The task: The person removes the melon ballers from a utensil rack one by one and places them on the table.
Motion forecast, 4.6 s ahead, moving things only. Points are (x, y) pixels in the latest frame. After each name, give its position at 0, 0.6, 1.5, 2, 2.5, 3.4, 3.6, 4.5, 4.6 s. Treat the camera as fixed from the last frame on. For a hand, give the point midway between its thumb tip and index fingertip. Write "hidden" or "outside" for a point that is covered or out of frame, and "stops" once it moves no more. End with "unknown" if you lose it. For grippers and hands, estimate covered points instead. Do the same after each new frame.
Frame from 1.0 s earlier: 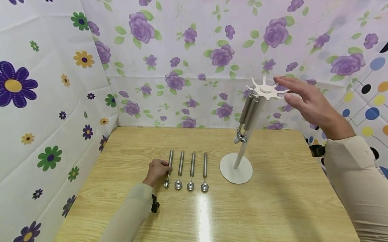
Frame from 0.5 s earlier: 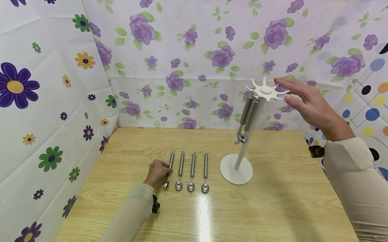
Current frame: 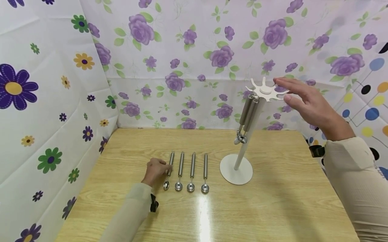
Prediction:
large steel scoop: (243, 119) (243, 119) (243, 119) (243, 119) (244, 120) (238, 118) (236, 117) (211, 131) (209, 134)
left hand: (168, 165) (188, 145) (223, 128) (234, 123) (241, 120) (235, 118) (232, 118) (210, 130) (207, 132)

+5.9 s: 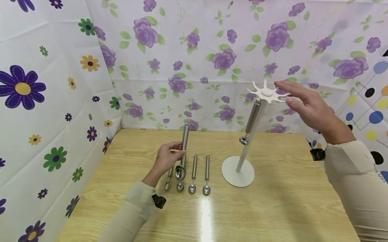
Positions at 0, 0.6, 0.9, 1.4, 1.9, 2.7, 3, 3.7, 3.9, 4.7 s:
large steel scoop: (183, 153) (170, 157) (166, 161) (161, 167) (159, 172) stops
left hand: (183, 147) (170, 152) (166, 155) (161, 162) (159, 166) (160, 169) (159, 168) (179, 150) (187, 148) (217, 139)

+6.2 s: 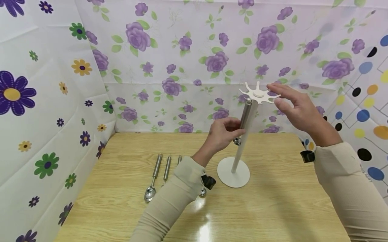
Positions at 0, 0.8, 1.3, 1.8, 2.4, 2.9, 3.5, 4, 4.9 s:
steel melon baller with small round bowl: (243, 122) (233, 121) (213, 123) (198, 132) (176, 144) (167, 152) (155, 158) (148, 163) (144, 171)
left hand: (240, 128) (231, 126) (212, 127) (197, 134) (176, 145) (167, 153) (156, 158) (149, 163) (145, 171)

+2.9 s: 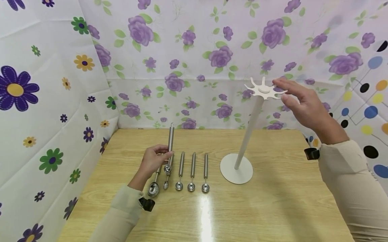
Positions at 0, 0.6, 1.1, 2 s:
steel melon baller with small round bowl: (170, 149) (159, 155) (152, 160) (147, 168)
left hand: (171, 150) (159, 154) (152, 160) (148, 167)

